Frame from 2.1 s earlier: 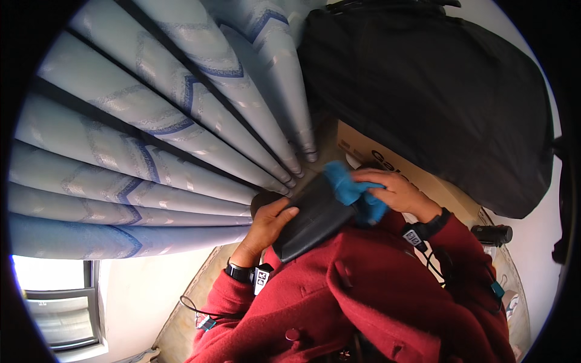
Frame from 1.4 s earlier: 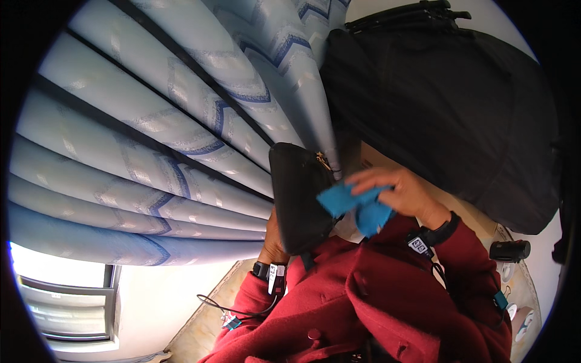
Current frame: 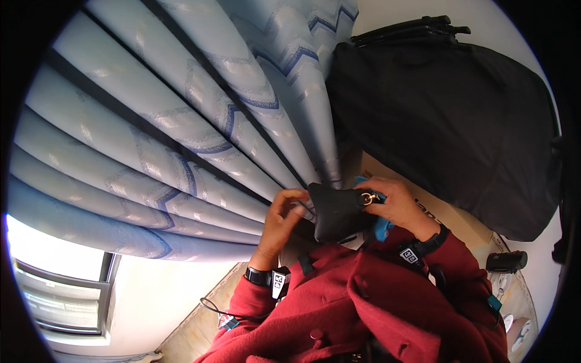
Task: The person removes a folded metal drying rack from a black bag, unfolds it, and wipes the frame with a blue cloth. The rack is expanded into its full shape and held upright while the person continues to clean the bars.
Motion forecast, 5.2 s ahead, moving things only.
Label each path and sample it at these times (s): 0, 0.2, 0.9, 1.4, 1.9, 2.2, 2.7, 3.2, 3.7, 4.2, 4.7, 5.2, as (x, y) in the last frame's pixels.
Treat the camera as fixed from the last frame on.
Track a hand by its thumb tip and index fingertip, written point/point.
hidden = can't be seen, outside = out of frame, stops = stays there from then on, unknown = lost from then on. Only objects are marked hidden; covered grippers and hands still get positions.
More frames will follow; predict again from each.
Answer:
small black leather handbag: (338, 211) (336, 208) (341, 212) (324, 215) (308, 221) (325, 206) (382, 229) (379, 244) (372, 262) (340, 247) (331, 241) (314, 233)
blue cleaning cloth: (381, 222) (376, 218) (322, 202) (326, 211) (370, 223) (377, 229) (419, 251) (398, 200) (372, 206) (355, 254) (367, 264) (347, 246)
left hand: (303, 207)/(302, 195) (327, 226)/(316, 201) (330, 221)/(328, 205) (301, 221)/(304, 213) (279, 233)/(282, 219) (300, 224)/(304, 210) (357, 249)/(365, 233) (363, 244)/(358, 239) (358, 241)/(352, 233) (312, 248)/(321, 238) (302, 239)/(315, 231) (300, 244)/(311, 237)
right hand: (363, 211)/(356, 189) (364, 204)/(355, 187) (358, 217)/(334, 207) (356, 215)/(326, 211) (356, 207)/(352, 188) (363, 198)/(358, 203) (404, 218)/(399, 227) (424, 217)/(404, 202) (391, 220)/(367, 218) (375, 263)/(356, 271) (372, 263)/(354, 271) (374, 247)/(363, 254)

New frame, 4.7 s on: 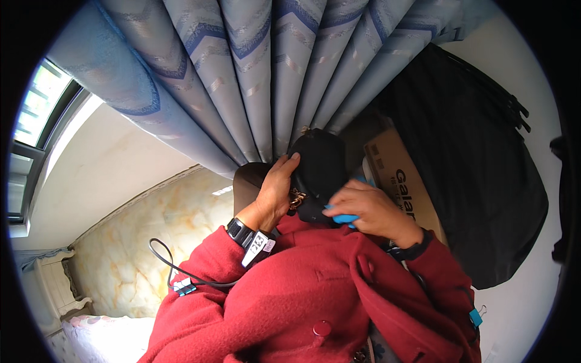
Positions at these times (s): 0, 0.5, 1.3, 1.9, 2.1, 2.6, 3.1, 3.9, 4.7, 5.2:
small black leather handbag: (318, 172) (306, 156) (328, 160) (348, 154) (344, 156) (341, 161) (344, 154) (402, 119) (542, 158) (547, 160)
blue cleaning cloth: (345, 213) (336, 185) (375, 200) (400, 187) (407, 180) (418, 169) (399, 186) (422, 202) (534, 188) (536, 192)
dark folding metal rack: (490, 88) (490, 88) (490, 88) (490, 88) (490, 88) (490, 88) (490, 88) (490, 88) (490, 88) (478, 89)
left hand: (295, 152)/(308, 154) (287, 157)/(298, 158) (328, 186)/(332, 174) (332, 169)/(343, 164) (322, 170)/(340, 166) (320, 169)/(334, 176) (330, 171)/(343, 174) (380, 159)/(371, 159) (466, 69)/(468, 66) (471, 58)/(453, 53)
right hand: (348, 215)/(330, 211) (358, 202)/(347, 201) (360, 187)/(359, 163) (404, 183)/(402, 165) (417, 186)/(416, 166) (409, 171)/(417, 160) (377, 185)/(398, 173) (417, 180)/(421, 158) (530, 184)/(544, 173) (533, 184)/(548, 177)

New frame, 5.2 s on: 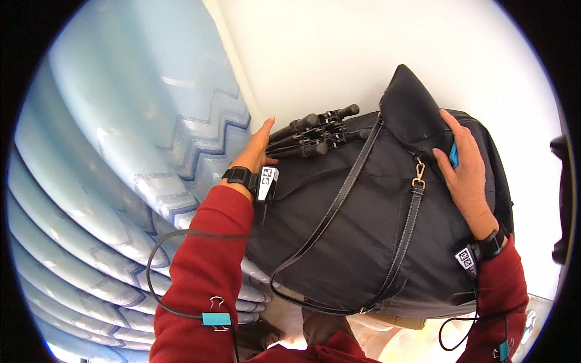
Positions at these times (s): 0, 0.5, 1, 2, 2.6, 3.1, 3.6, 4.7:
small black leather handbag: (413, 111) (420, 110) (421, 113) (413, 116) (405, 126) stops
blue cleaning cloth: (453, 156) (456, 155) (451, 151) (450, 139) (354, 234) outside outside (143, 352)
dark folding metal rack: (310, 134) (306, 142) (293, 223) (173, 286) (187, 336) (210, 341) (208, 347) outside
left hand: (272, 121)/(266, 133) (275, 129)/(276, 129) (266, 227)/(254, 177) (197, 322)/(172, 282) outside/(182, 338) outside/(196, 343) outside/(196, 341) outside/(144, 358)
right hand: (441, 150)/(445, 113) (443, 149)/(449, 113) (437, 147)/(445, 110) (439, 138)/(443, 105) (388, 230)/(381, 151) (218, 339)/(212, 333) (225, 346)/(215, 330) outside/(145, 344)

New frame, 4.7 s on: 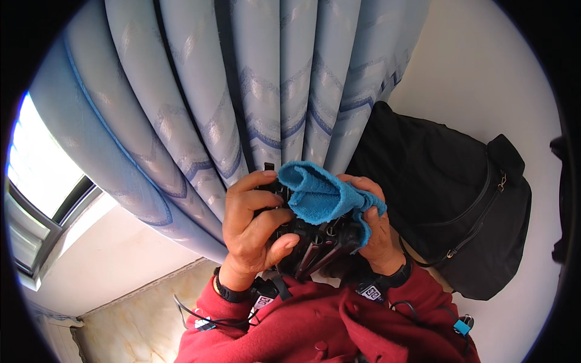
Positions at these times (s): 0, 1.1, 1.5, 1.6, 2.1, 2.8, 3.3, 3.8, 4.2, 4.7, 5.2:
blue cleaning cloth: (325, 195) (318, 249) (322, 225) (320, 227) (286, 239) (306, 255) (319, 232) (332, 205) (330, 203) (327, 180) (329, 214)
dark folding metal rack: (313, 234) (270, 240) (281, 192) (283, 191) (251, 205) (270, 200) (280, 203) (289, 196) (281, 189) (286, 184) (276, 178)
left hand: (309, 236)/(287, 213) (224, 248)/(235, 232) (232, 112)/(260, 106) (231, 125)/(261, 107) (251, 219)/(214, 186) (256, 184)/(249, 160) (259, 199)/(263, 183) (259, 181)/(270, 186) (258, 197)/(260, 197) (269, 193)/(268, 194) (267, 221)/(261, 210)
right hand: (379, 209)/(347, 184) (303, 283)/(282, 233) (282, 268)/(290, 201) (280, 268)/(289, 202) (272, 271)/(270, 220) (296, 252)/(296, 230) (307, 230)/(316, 195) (323, 220)/(327, 185) (327, 214)/(327, 175) (311, 187)/(319, 165) (309, 229)/(305, 197)

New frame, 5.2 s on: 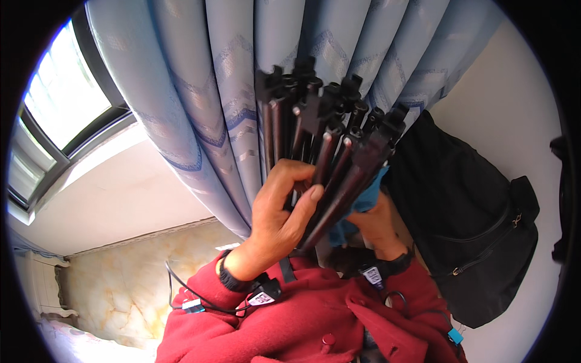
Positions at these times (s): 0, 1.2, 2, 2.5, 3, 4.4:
blue cleaning cloth: (365, 200) (327, 240) (326, 221) (351, 206) (373, 209) (431, 231)
dark folding metal rack: (327, 150) (291, 252) (294, 245) (296, 224) (301, 214) (386, 224)
left hand: (313, 189)/(310, 176) (262, 270)/(254, 219) (273, 280)/(264, 268) (284, 247)/(272, 243) (304, 266)/(302, 252) (364, 209)/(360, 205)
right hand: (342, 211)/(345, 177) (326, 254)/(321, 235) (325, 232)/(320, 214) (341, 217)/(341, 198) (357, 218)/(361, 197) (422, 228)/(424, 223)

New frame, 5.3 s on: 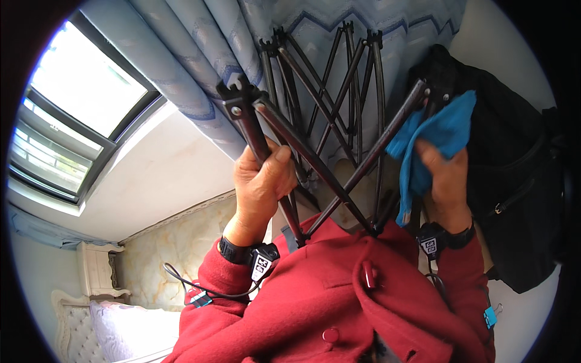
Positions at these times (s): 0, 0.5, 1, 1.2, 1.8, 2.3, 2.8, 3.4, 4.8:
blue cleaning cloth: (431, 138) (442, 147) (439, 195) (439, 103) (369, 215) (262, 248) (275, 199) (356, 186) (388, 171)
dark folding metal rack: (334, 136) (359, 133) (357, 132) (354, 131) (324, 116) (315, 141) (324, 132) (336, 134) (334, 128)
left hand: (275, 147)/(277, 159) (310, 174)/(301, 177) (298, 223)/(288, 216) (297, 214)/(284, 214) (239, 171)/(236, 188) (190, 144)/(193, 154) (194, 198)/(196, 158) (289, 145)/(265, 123) (278, 136)/(264, 118)
right hand: (417, 146)/(418, 125) (445, 155)/(434, 140) (453, 179)/(445, 167) (484, 131)/(441, 123) (340, 237)/(340, 209) (253, 267)/(249, 241) (253, 209)/(258, 192) (383, 187)/(380, 140) (413, 170)/(408, 158)

